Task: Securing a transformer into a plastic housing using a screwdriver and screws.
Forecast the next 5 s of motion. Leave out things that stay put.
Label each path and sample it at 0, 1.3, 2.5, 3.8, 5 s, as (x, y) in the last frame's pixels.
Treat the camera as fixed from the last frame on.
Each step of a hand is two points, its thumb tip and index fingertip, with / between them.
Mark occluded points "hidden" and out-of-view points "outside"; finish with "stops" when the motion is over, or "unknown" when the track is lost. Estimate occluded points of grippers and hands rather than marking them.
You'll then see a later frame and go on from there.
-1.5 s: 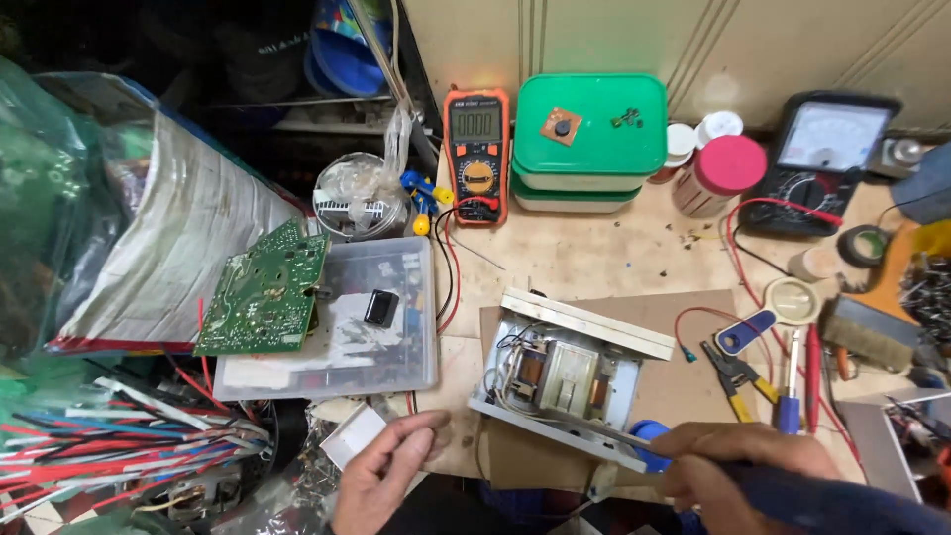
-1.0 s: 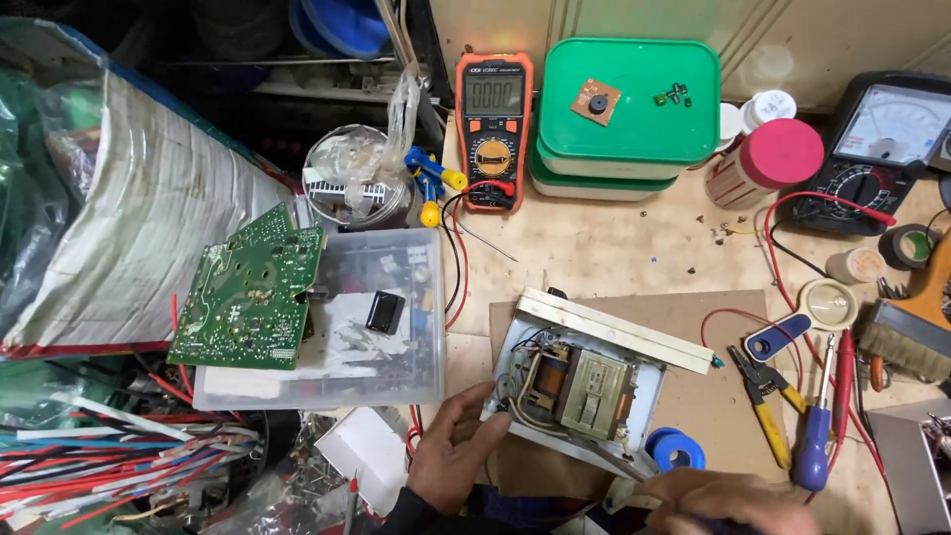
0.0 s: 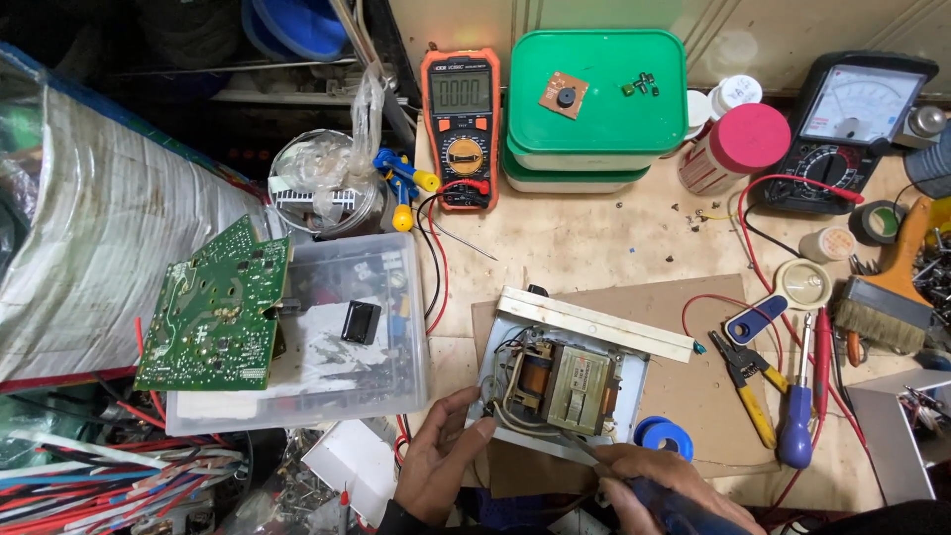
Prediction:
long blue-handled screwdriver: (632, 484) (623, 474) (613, 486) (616, 479) (614, 465)
left hand: (487, 430)/(480, 396) (476, 430)/(472, 392) (474, 429)/(475, 388) (476, 426)/(475, 385) (471, 421)/(464, 371)

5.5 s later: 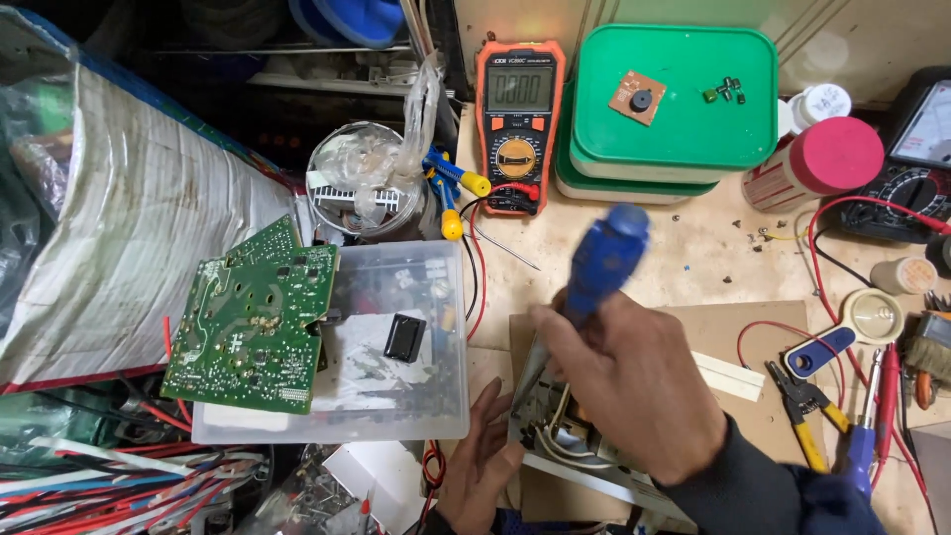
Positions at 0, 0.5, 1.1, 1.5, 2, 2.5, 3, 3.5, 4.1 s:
long blue-handled screwdriver: (576, 305) (556, 322) (615, 372) (688, 399) (542, 392) (523, 400) (859, 519) outside outside
left hand: (514, 451)/(499, 386) (516, 447)/(495, 382) (486, 415)/(505, 387) (501, 408)/(512, 398) (493, 412)/(511, 392) (492, 409)/(513, 381) (523, 378)/(522, 353) (528, 368)/(532, 361) (515, 367)/(519, 355)
right hand: (546, 323)/(559, 337) (522, 346)/(551, 374) (566, 392)/(575, 380) (618, 412)/(622, 410) (503, 422)/(523, 417) (496, 426)/(505, 403) (775, 493)/(779, 482) outside outside

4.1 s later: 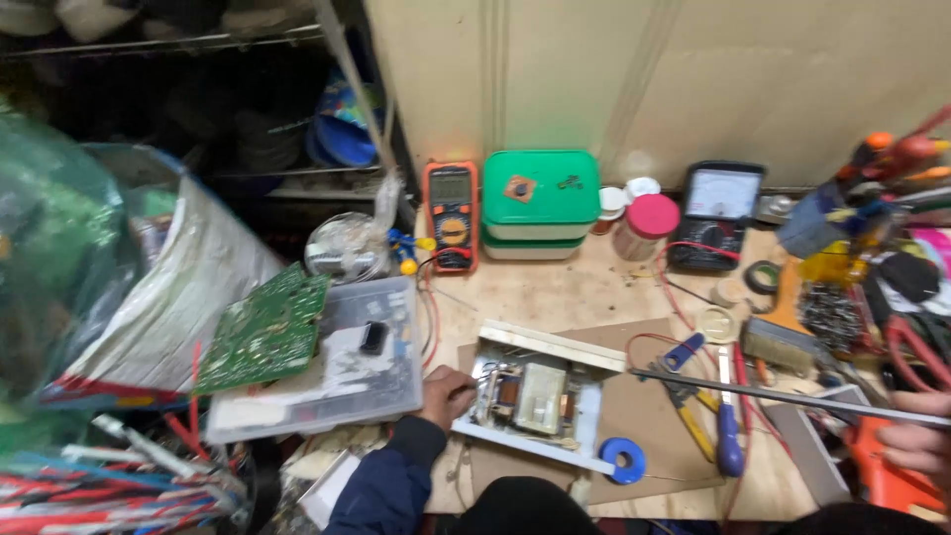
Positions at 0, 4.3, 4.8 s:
long blue-handled screwdriver: (877, 413) (688, 386) (688, 386)
left hand: (472, 395)/(474, 384) (503, 363)/(537, 358) (498, 363)/(527, 359)

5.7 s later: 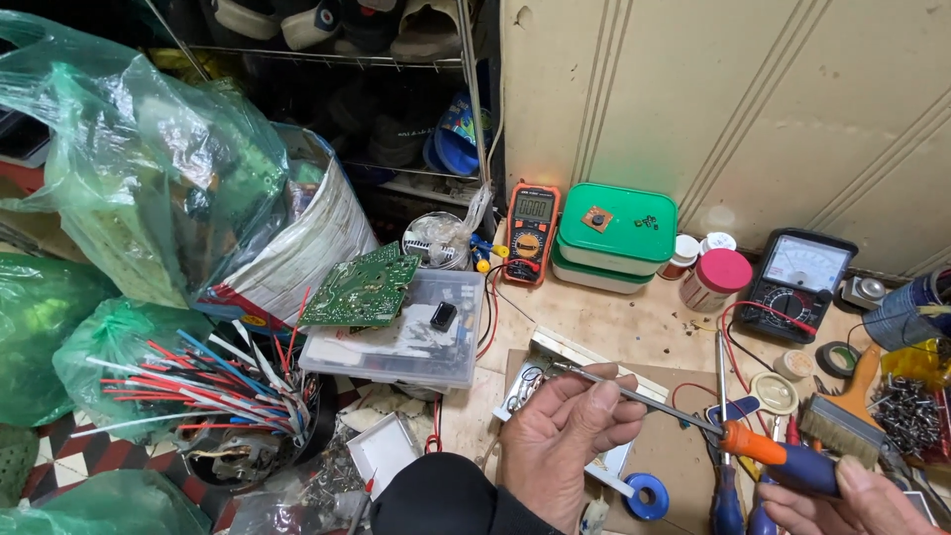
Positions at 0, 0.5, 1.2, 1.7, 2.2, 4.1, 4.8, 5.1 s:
orange and blue screwdriver: (746, 443) (738, 441) (796, 466) (661, 459) (703, 449) hidden hidden hidden
left hand: (605, 396)/(609, 381) (599, 392)/(600, 394) (425, 422)/(445, 379) (465, 432)/(471, 427) (488, 415)/(485, 394) (520, 398)/(517, 390) (514, 396)/(516, 382) (509, 391)/(504, 385)
right hand: (844, 453)/(802, 443) (830, 469)/(815, 439) (925, 497)/(900, 463) (747, 487)/(746, 457) (786, 455)/(758, 447) unknown

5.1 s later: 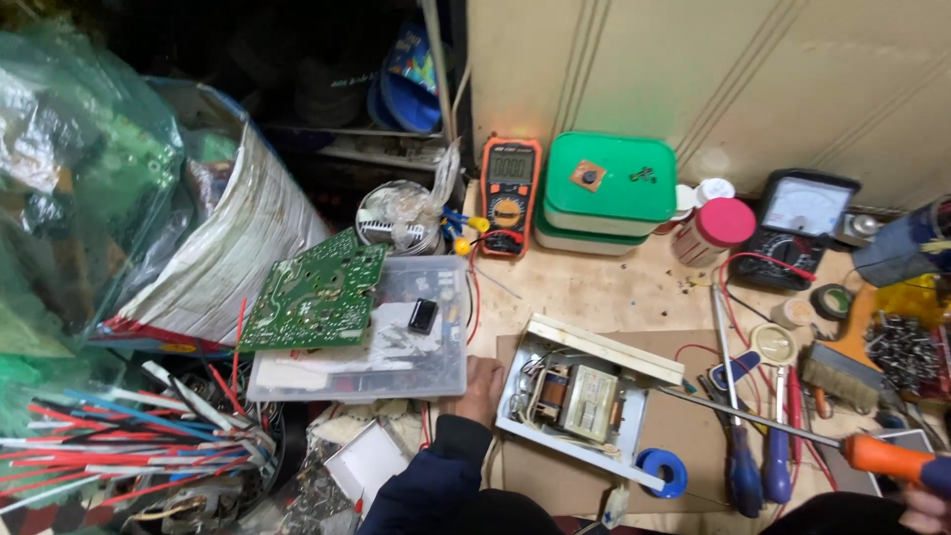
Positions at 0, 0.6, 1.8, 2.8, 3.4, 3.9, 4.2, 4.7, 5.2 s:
orange and blue screwdriver: hidden (884, 441) (817, 498) outside outside outside outside outside outside
small metal screw: hidden hidden (617, 452) (615, 478) (652, 476) (677, 475) (691, 474) (701, 501) hidden
left hand: (502, 374)/(496, 368) (373, 471)/(370, 436) (593, 441)/(643, 450) (647, 500)/(624, 460) outside (641, 485)/(641, 455) (682, 474)/(691, 456) (692, 500)/(719, 490) (687, 509)/(708, 515)

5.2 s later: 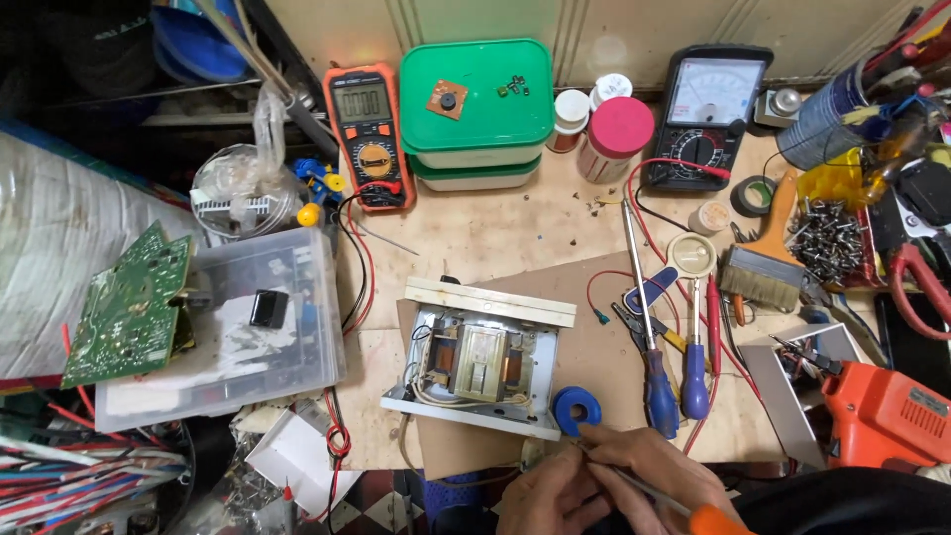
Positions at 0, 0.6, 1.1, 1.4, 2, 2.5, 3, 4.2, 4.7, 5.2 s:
orange and blue screwdriver: (710, 522) (581, 359) (575, 361) (549, 372) (541, 391) (514, 448) hidden hidden (559, 425) (599, 406)
left hand: (566, 450)/(595, 446) (501, 464)/(514, 446) (501, 459)/(506, 440) (503, 466)/(513, 456) (572, 417)/(538, 383) (539, 448)/(535, 400) (539, 427)/(525, 397) (457, 406)/(489, 389) (454, 412)/(479, 393) (458, 417)/(488, 412)
right hand: (601, 482)/(591, 469) (546, 385)/(545, 395) (540, 382)/(533, 389) (529, 386)/(524, 385) (543, 408)/(550, 402) (557, 469)/(521, 428) (507, 448)/(527, 429) (511, 446)/(502, 411) (574, 446)/(573, 403) (607, 443)/(626, 411)

